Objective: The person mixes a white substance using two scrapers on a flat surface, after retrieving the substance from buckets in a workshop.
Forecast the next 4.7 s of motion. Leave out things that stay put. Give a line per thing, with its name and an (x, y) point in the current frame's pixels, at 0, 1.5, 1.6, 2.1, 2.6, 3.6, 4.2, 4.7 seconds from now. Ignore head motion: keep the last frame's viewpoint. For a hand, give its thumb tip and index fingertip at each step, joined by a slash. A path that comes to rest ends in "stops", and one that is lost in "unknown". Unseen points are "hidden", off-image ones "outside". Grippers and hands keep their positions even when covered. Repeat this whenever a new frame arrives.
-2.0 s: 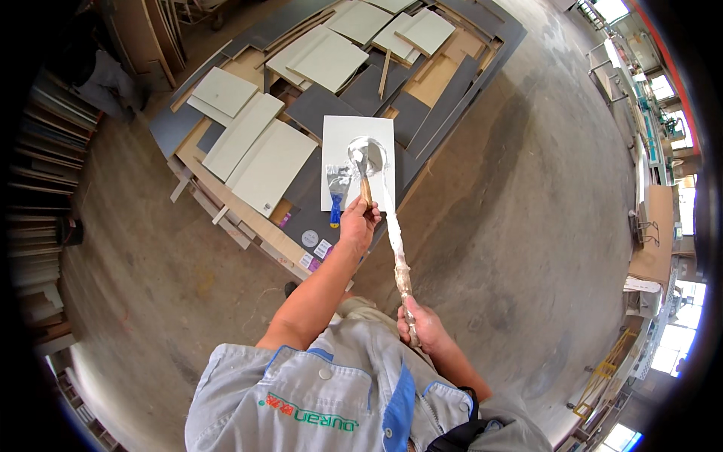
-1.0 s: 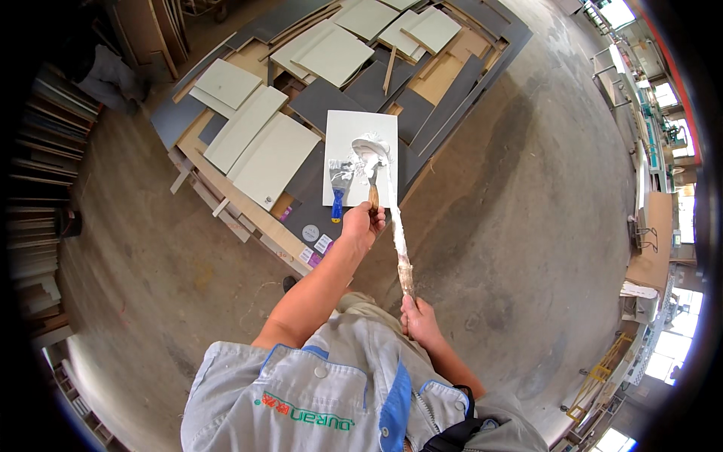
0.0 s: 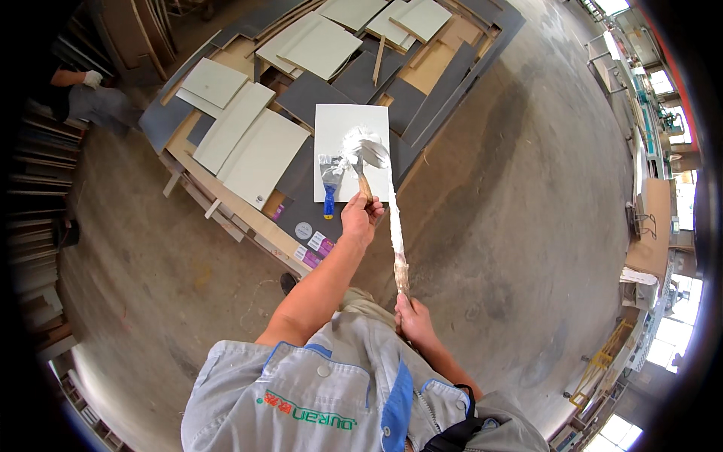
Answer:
long-handled ladle coated in white paste: (396, 226) (113, 239) (86, 293) (104, 361) (95, 344) (93, 359) (78, 359) (61, 345)
wooden-handled scraper: (363, 179) (160, 426) hidden hidden hidden hidden hidden hidden
left hand: (361, 193)/(368, 191) (228, 408)/(229, 409) (208, 407)/(208, 404) (227, 408)/(230, 407) (166, 421)/(168, 422) (125, 424)/(128, 424) (117, 411)/(119, 411) (84, 407)/(84, 407)
right hand: (401, 294)/(397, 310) (159, 414)/(162, 413) (130, 403)/(135, 399) (113, 399)/(114, 397) (105, 382)/(104, 381) (90, 382)/(90, 382) (72, 377)/(73, 378) (52, 356)/(55, 360)

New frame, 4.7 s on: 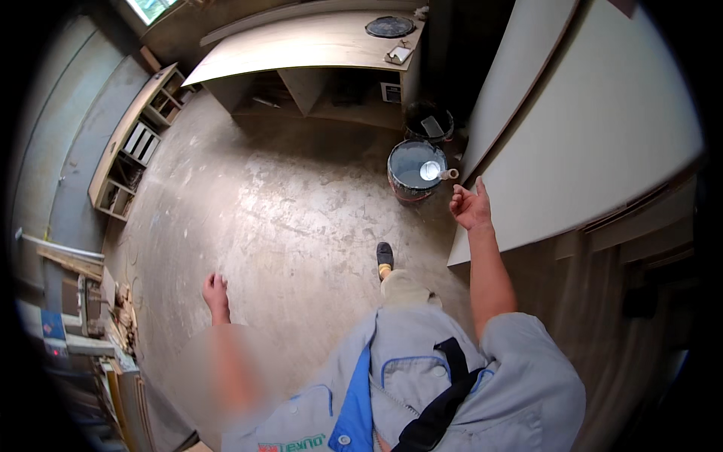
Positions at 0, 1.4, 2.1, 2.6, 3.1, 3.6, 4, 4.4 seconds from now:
round stained gray bucket lid: (390, 26) (386, 24) (458, 49) (402, 159) (415, 169) stops
left hand: (220, 279)/(222, 278) (392, 46)/(390, 42) (440, 52)/(443, 52) (398, 134)/(402, 137) (403, 144)/(410, 145) (402, 151)/(409, 150) (461, 134)/(462, 132) (442, 112)/(443, 112)
right hand: (479, 179)/(457, 187) (402, 146)/(400, 152) (419, 145)/(417, 156) (392, 187)/(394, 197) (412, 196)/(415, 206) (413, 203)/(416, 212) (392, 182)/(398, 194) (373, 162)/(376, 171)

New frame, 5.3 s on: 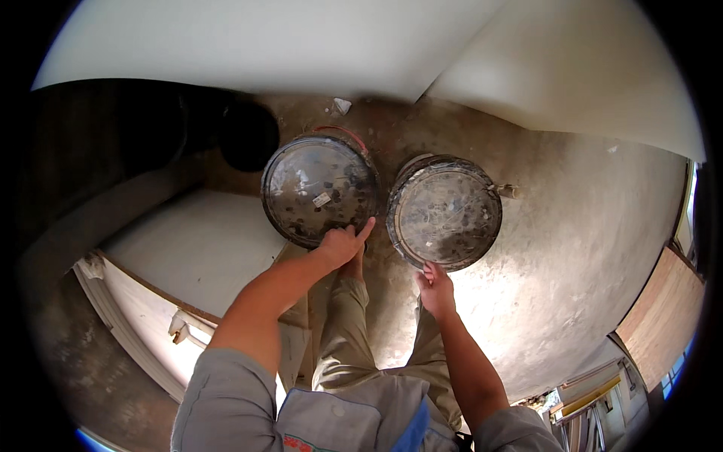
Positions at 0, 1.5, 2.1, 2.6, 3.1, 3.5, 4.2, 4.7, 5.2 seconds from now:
left hand: (348, 245)/(371, 220) (603, 175)/(598, 169) (659, 100)/(652, 93) unknown
right hand: (418, 274)/(427, 262) (579, 318)/(577, 321) (672, 195)/(669, 198) (673, 162)/(670, 166) unknown

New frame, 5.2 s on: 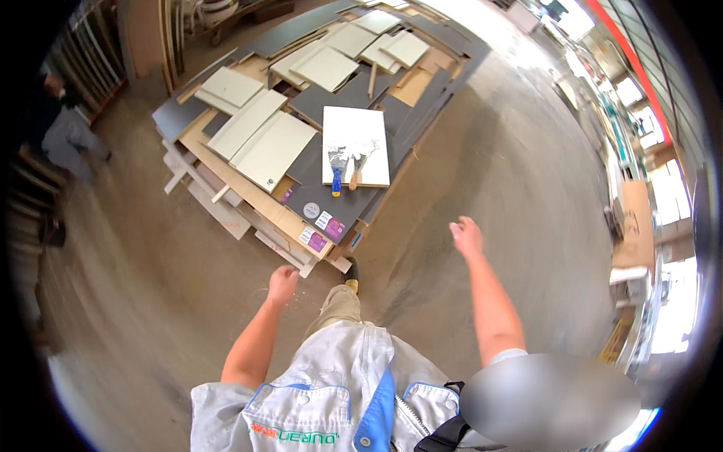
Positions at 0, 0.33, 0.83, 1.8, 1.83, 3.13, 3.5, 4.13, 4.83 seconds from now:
wooden-handled scraper: (356, 174) (356, 174) (364, 167) (368, 128) (368, 129) (380, 139) (383, 148) (372, 144) (372, 147)
blue-handled scraper: (337, 173) (337, 173) (337, 171) (352, 142) (352, 143) (349, 141) (343, 125) (355, 156) (350, 156)
left hand: (297, 276)/(293, 273) (335, 206)/(321, 201) (345, 198)/(333, 194) (352, 160)/(343, 163) (352, 161)/(342, 164) (346, 163)/(338, 161) (338, 145)/(334, 142) (355, 177)/(346, 181) (350, 175)/(339, 178)
right hand: (451, 224)/(460, 218) (352, 191)/(369, 187) (371, 183)/(370, 182) (380, 138)/(375, 136) (381, 139)/(375, 137) (389, 147)/(385, 146) (391, 156)/(389, 160) (385, 156)/(380, 151) (385, 159)/(376, 156)

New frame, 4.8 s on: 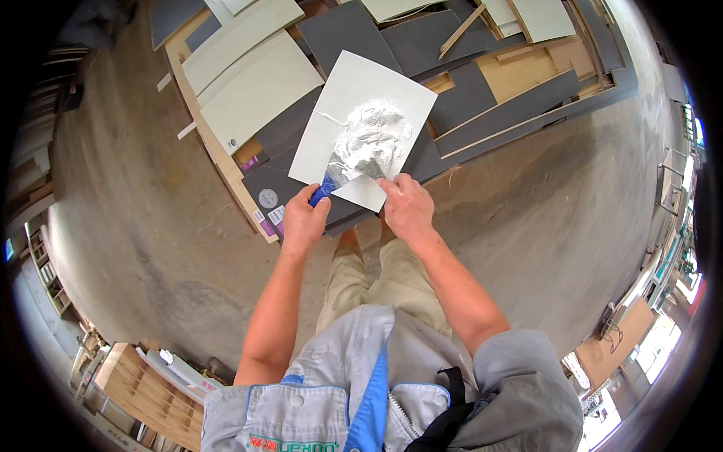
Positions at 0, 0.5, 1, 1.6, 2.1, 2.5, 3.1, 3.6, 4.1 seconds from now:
wooden-handled scraper: (378, 175) (378, 164) (377, 156) (398, 177) (381, 164) (383, 205) (376, 173) (373, 171) (379, 168)
blue-handled scraper: (330, 183) (331, 174) (334, 175) (338, 167) (327, 179) (329, 161) (326, 177) stops
left hand: (326, 198)/(317, 186) (325, 190)/(319, 175) (329, 192)/(322, 178) (330, 183)/(326, 167) (319, 192)/(314, 180) (321, 174)/(317, 160) (318, 189)/(312, 177) (316, 194)/(310, 180) (317, 196)/(312, 183)
right hand: (395, 192)/(384, 182) (387, 174)/(388, 175) (392, 174)/(387, 162) (407, 201)/(404, 181) (387, 188)/(386, 170) (391, 208)/(382, 209) (381, 195)/(378, 177) (378, 190)/(376, 170) (383, 192)/(381, 174)

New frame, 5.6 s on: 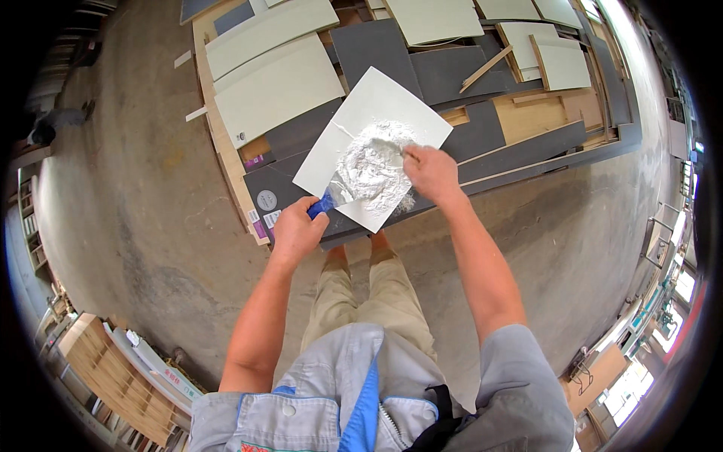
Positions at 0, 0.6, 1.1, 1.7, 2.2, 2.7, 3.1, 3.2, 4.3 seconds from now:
wooden-handled scraper: (399, 149) (383, 155) (356, 135) (376, 167) (422, 213) (373, 199) (379, 226) (378, 227) (373, 196)
right hand: (409, 160)/(406, 152) (391, 165)/(394, 163) (367, 153)/(369, 148) (377, 188)/(380, 176) (430, 215)/(422, 218) (381, 219)/(381, 203) (386, 233)/(382, 229) (385, 229)/(379, 225) (374, 219)/(377, 201)

